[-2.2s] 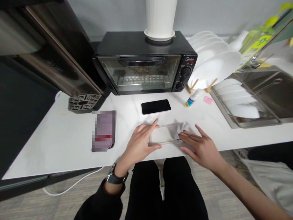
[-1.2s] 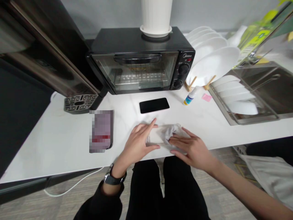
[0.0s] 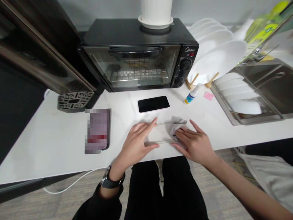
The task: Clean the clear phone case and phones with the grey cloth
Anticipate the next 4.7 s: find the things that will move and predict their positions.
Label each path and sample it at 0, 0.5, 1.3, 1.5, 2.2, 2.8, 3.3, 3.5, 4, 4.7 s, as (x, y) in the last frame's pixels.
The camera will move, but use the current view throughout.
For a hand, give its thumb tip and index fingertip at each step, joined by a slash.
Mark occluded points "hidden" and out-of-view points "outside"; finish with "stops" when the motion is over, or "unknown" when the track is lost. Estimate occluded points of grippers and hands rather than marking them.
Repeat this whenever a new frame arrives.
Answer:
grey cloth: (178, 129) (179, 128) (151, 135) (171, 133) (174, 128) (162, 132) (176, 130) (152, 135) (155, 132) (154, 135)
left hand: (158, 146)/(156, 118) (159, 145)/(156, 117) (154, 144)/(155, 118) (156, 146)/(155, 118) (158, 145)/(154, 115) (156, 144)/(153, 115) (158, 146)/(155, 115) (156, 144)/(153, 116) (155, 144)/(152, 116) (155, 141)/(150, 115)
right hand: (170, 144)/(169, 135) (173, 143)/(171, 135) (149, 154)/(150, 143) (171, 147)/(169, 143) (167, 142)/(168, 133) (156, 151)/(157, 138) (174, 145)/(173, 133) (148, 161)/(148, 142) (152, 155)/(151, 138) (155, 159)/(151, 142)

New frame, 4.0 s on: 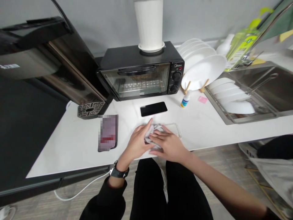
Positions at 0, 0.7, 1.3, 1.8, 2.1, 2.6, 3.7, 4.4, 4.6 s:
grey cloth: (155, 133) (155, 135) (169, 131) (161, 134) (149, 136) (154, 131) (165, 135) (162, 140) (171, 135)
clear phone case: (163, 132) (164, 132) (163, 131) (160, 133) (161, 131) (162, 131) (163, 135) stops
left hand: (156, 143)/(152, 119) (156, 141)/(151, 118) (156, 141)/(151, 117) (154, 142)/(151, 118) (152, 142)/(149, 119) (153, 140)/(151, 118) (155, 147)/(154, 125) stops
right hand: (153, 152)/(152, 138) (156, 155)/(152, 141) (165, 147)/(162, 137) (161, 149)/(159, 137) (147, 155)/(146, 136) (151, 152)/(150, 135) (158, 155)/(159, 136) (159, 159)/(154, 146) (169, 147)/(165, 137)

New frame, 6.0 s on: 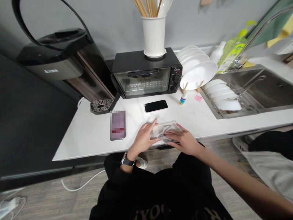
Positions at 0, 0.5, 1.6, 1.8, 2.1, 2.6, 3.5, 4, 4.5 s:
grey cloth: (168, 131) (166, 130) (164, 133) (165, 133) (159, 132) (162, 132) (162, 133) (159, 131) (156, 133)
left hand: (159, 139)/(157, 118) (159, 139)/(157, 117) (160, 138)/(158, 117) (160, 138)/(158, 118) (161, 139)/(156, 116) (160, 139)/(156, 116) (160, 139)/(160, 128) (158, 138)/(158, 122) (156, 137)/(156, 118)
right hand: (168, 142)/(163, 136) (166, 144)/(162, 136) (168, 141)/(163, 131) (174, 132)/(170, 132) (160, 141)/(155, 133) (170, 127)/(167, 126) (168, 132)/(163, 124) (161, 142)/(157, 133) (157, 150)/(155, 135)

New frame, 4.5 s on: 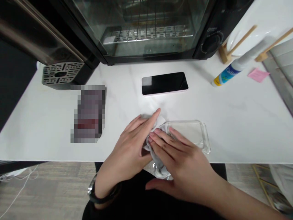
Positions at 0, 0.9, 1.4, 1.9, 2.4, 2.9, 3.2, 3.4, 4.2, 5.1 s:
grey cloth: (158, 141) (180, 135) (165, 138) (164, 137) (156, 137) (180, 135) (162, 137) (171, 138) (162, 138) (162, 140)
clear phone case: (179, 138) (176, 138) (177, 135) (177, 138) (179, 137) (174, 136) (177, 138) (174, 139) (174, 137) (178, 137)
left hand: (156, 146)/(162, 111) (162, 149)/(160, 109) (164, 152)/(161, 111) (163, 150)/(162, 110) (161, 149)/(162, 109) (164, 153)/(161, 109) (161, 151)/(159, 110) (161, 151)/(160, 111) (165, 150)/(159, 108) (165, 148)/(163, 108)
right hand: (155, 183)/(155, 143) (168, 164)/(170, 135) (167, 163)/(163, 140) (163, 171)/(160, 139) (163, 163)/(157, 144) (191, 139)/(190, 119) (161, 176)/(159, 143) (176, 167)/(172, 142) (162, 163)/(154, 140) (161, 174)/(157, 142)

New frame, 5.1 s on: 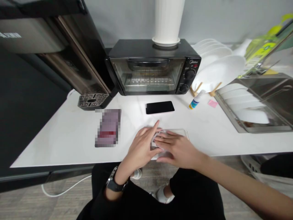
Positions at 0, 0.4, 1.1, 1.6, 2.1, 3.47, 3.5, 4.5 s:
grey cloth: (160, 142) (162, 142) (161, 139) (161, 137) (161, 141) (207, 137) (205, 141) (155, 142)
clear phone case: (170, 139) (170, 137) (168, 137) (167, 137) (167, 137) (163, 132) stops
left hand: (162, 149)/(160, 120) (163, 149)/(161, 120) (163, 150)/(158, 121) (162, 149)/(156, 120) (163, 151)/(157, 120) (158, 143)/(152, 121) (158, 141)/(151, 122) (151, 143)/(151, 149)
right hand: (161, 165)/(157, 144) (168, 168)/(164, 146) (165, 159)/(161, 140) (166, 157)/(160, 139) (168, 157)/(163, 140) (214, 133)/(208, 141) (213, 133)/(208, 140) (154, 160)/(148, 143)

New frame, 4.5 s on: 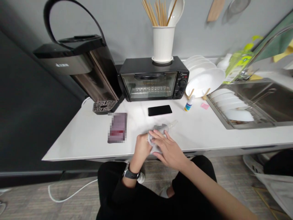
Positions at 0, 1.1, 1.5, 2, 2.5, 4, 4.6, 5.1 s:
grey cloth: (157, 137) (166, 135) (170, 135) (165, 133) (165, 135) (160, 134) (167, 129) (159, 133)
left hand: (153, 139)/(153, 145) (157, 137)/(157, 142) (157, 137)/(157, 141) (156, 138)/(156, 144) (155, 138)/(155, 144) (156, 138)/(157, 144) (159, 136)/(161, 139) (156, 136)/(159, 140)
right hand: (155, 152)/(151, 138) (158, 153)/(162, 129) (159, 150)/(165, 127) (157, 155)/(160, 131) (162, 149)/(161, 132) (156, 129)/(154, 126) (164, 121)/(159, 120) (156, 127)/(151, 124)

